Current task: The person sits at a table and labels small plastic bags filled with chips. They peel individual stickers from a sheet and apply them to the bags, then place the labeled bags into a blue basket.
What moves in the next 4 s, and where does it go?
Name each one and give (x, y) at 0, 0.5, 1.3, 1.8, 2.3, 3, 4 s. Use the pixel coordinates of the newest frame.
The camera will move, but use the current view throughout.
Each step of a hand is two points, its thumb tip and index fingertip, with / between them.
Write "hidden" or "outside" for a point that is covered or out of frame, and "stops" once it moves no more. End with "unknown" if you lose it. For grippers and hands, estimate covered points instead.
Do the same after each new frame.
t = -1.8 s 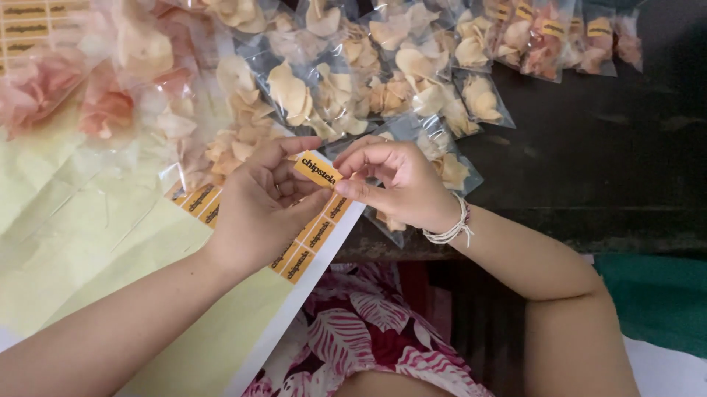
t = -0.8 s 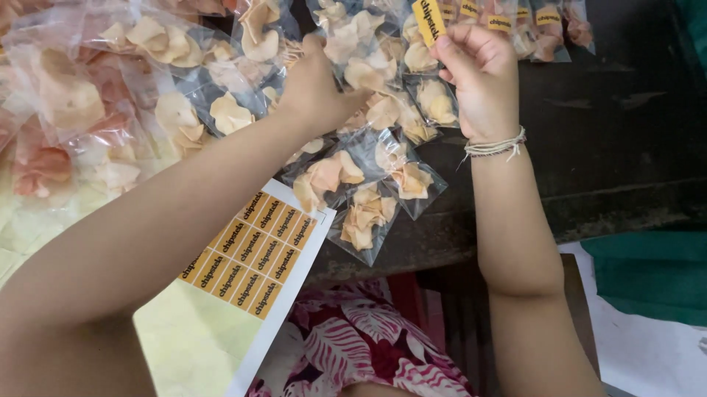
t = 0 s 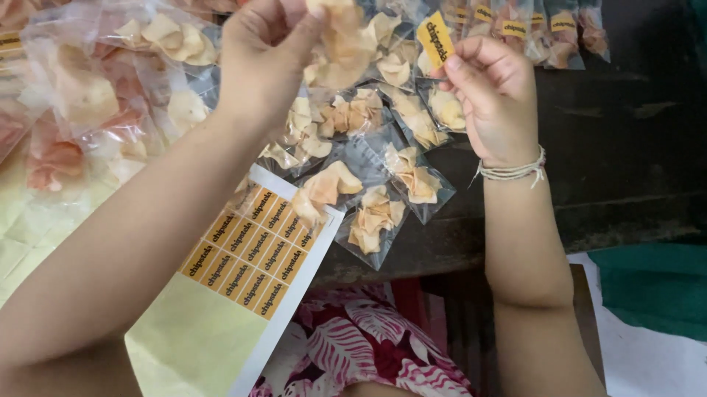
yellow chipstela sticker: (435, 40) (358, 127) (331, 168) (329, 167) stops
small bag of pale chips: (337, 44) (325, 157) (334, 168) (333, 171) (329, 174) stops
left hand: (322, 12)/(321, 21) (329, 170)/(323, 125) (338, 194)/(330, 133) (335, 185)/(333, 140) (324, 174)/(334, 143) (324, 174)/(339, 145) (314, 167)/(329, 141)
right hand: (447, 62)/(443, 55) (380, 132)/(378, 134) (346, 166)/(352, 170) (343, 166)/(349, 167) (342, 163)/(347, 167) (344, 164)/(352, 166) (342, 172)/(349, 120)

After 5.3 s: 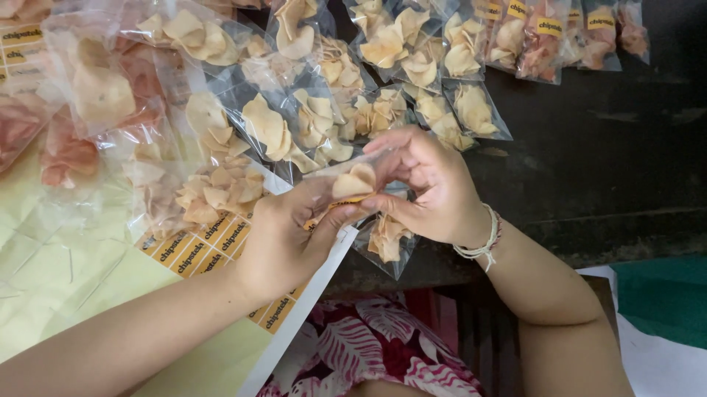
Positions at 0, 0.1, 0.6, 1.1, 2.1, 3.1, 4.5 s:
yellow chipstela sticker: (350, 201) (351, 202) (347, 201) (329, 216) (327, 227) (333, 222) (330, 195)
small bag of pale chips: (351, 190) (351, 192) (347, 192) (330, 207) (327, 224) (331, 224) (333, 210)
left hand: (353, 207)/(358, 186) (351, 208)/(364, 194) (338, 206)/(349, 192) (330, 224)/(317, 202) (334, 233)/(320, 197) (323, 217)/(330, 206) (293, 240)/(297, 195)
right hand: (363, 202)/(367, 153) (364, 204)/(368, 156) (356, 201)/(359, 156) (342, 222)/(340, 164) (339, 236)/(330, 182) (344, 214)/(336, 197) (353, 202)/(342, 173)

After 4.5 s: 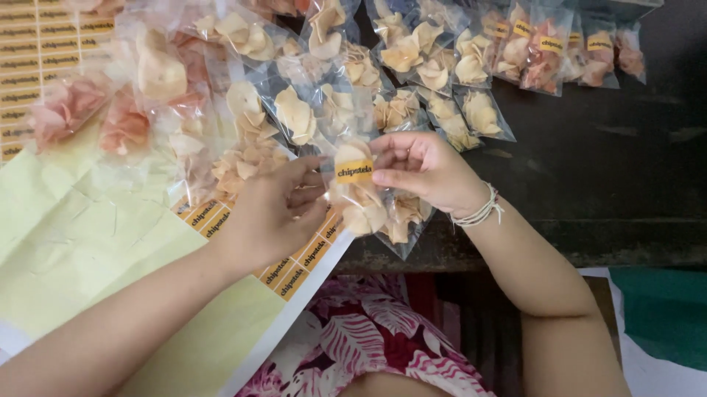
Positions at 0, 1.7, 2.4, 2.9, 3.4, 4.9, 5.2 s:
yellow chipstela sticker: (353, 171) outside hidden hidden hidden hidden hidden
small bag of pale chips: (356, 185) outside hidden hidden hidden hidden hidden
small bag of pale orange chips: hidden (361, 182) (361, 182) (361, 182) (354, 168) (325, 134) (325, 134)
small bag of golden chips: (404, 217) (404, 217) (404, 217) (404, 217) (388, 200) (359, 176) (359, 176)
small bag of orange chips: (249, 165) (249, 165) (249, 165) (249, 165) (262, 182) (288, 175) (291, 180)
left hand: (320, 204)/(326, 167) (207, 159)/(219, 128) (210, 159)/(215, 128) (211, 160)/(208, 135) (256, 185)/(239, 137) (283, 205)/(252, 95) (242, 220)/(232, 142)
right hand: (374, 178)/(365, 153) outside unknown

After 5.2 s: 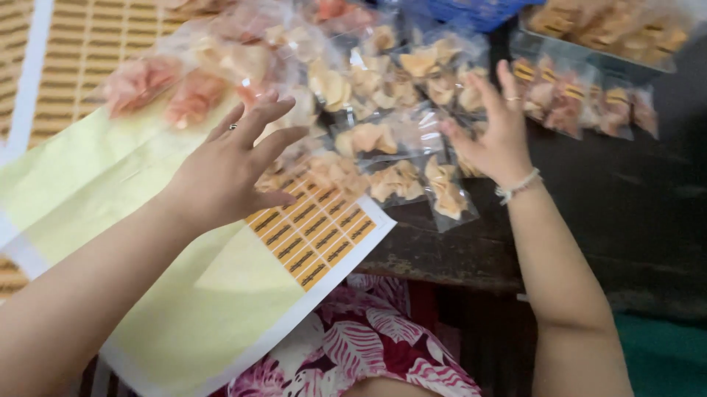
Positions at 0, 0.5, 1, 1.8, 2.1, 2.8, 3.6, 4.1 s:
partly used sticker sheet: (193, 226) (173, 236) (165, 241) (169, 239) (170, 236) (169, 236) (175, 239) (176, 233)
left hand: (291, 206)/(299, 133) (220, 261)/(218, 239) (239, 276)/(226, 263) (299, 326)/(294, 272) (299, 317)/(296, 272) (302, 313)/(298, 272) (296, 293)/(291, 280) (293, 289)/(296, 282)
right hand: (439, 126)/(464, 76) (333, 220)/(338, 160) (297, 305)/(289, 263) (298, 310)/(295, 274) (294, 303)/(293, 275) (301, 300)/(308, 296) stops

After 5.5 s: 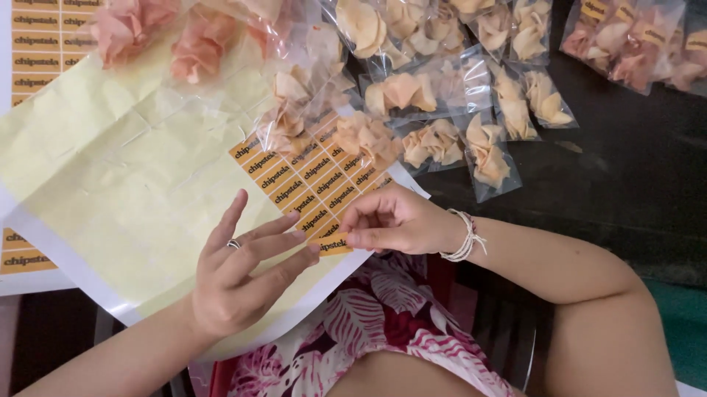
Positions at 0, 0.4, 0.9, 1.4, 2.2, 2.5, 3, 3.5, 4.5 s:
yellow chipstela sticker: (333, 245) (355, 213) (506, 93) (535, 67) (549, 61) (539, 71) (538, 79) (531, 80) (525, 95)
small bag of pale orange chips: (402, 94) (402, 94) (402, 94) (426, 69) (443, 96) (459, 100) (437, 98) (436, 98) (432, 80)
partly used sticker sheet: (188, 193) (210, 185) stops
left hand: (296, 259)/(317, 251) (321, 277)/(283, 212) (406, 132)/(406, 96) (417, 73)/(422, 23) (465, 107)/(445, 92) (486, 103)/(473, 104) (474, 108)/(476, 90) (463, 115)/(486, 88) (466, 66)/(448, 69)
right hand: (347, 242)/(343, 244) (375, 215)/(374, 214) (516, 108)/(513, 109) (543, 85)/(540, 87) (549, 79)/(551, 74) (542, 84)/(542, 83) (538, 92)/(535, 90) (537, 93)/(533, 91) (532, 106)/(526, 107)

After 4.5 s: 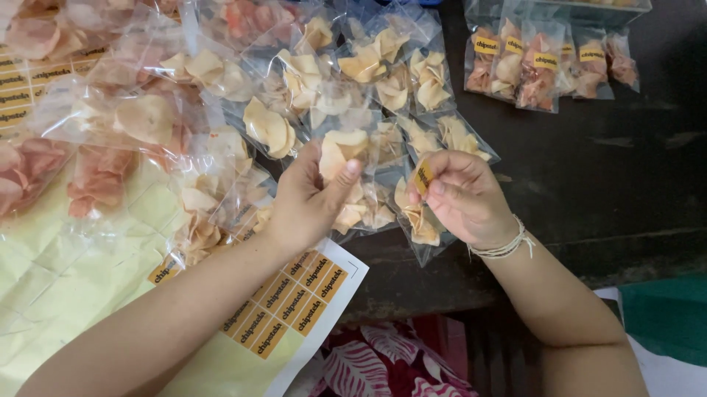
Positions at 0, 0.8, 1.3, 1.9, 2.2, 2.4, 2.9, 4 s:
yellow chipstela sticker: (423, 176) (402, 182) (382, 199) (387, 189) (386, 202) (385, 204) (384, 206) (382, 201)
small bag of pale orange chips: (344, 163) (375, 185) (376, 189) (377, 192) (377, 191) (375, 189) (373, 194) (379, 199)
left hand: (357, 164)/(348, 161) (375, 202)/(370, 187) (381, 201)/(384, 174) (383, 206)/(385, 181) (380, 199)/(380, 191) (371, 199)/(370, 201) (384, 221)/(367, 198) (375, 215)/(375, 179)
right hand: (432, 186)/(427, 187) (416, 180)/(411, 182) (395, 193)/(398, 197) (400, 186)/(399, 192) (399, 191)/(400, 200) (397, 192)/(396, 200) (397, 196)/(394, 203) (394, 187)/(397, 200)

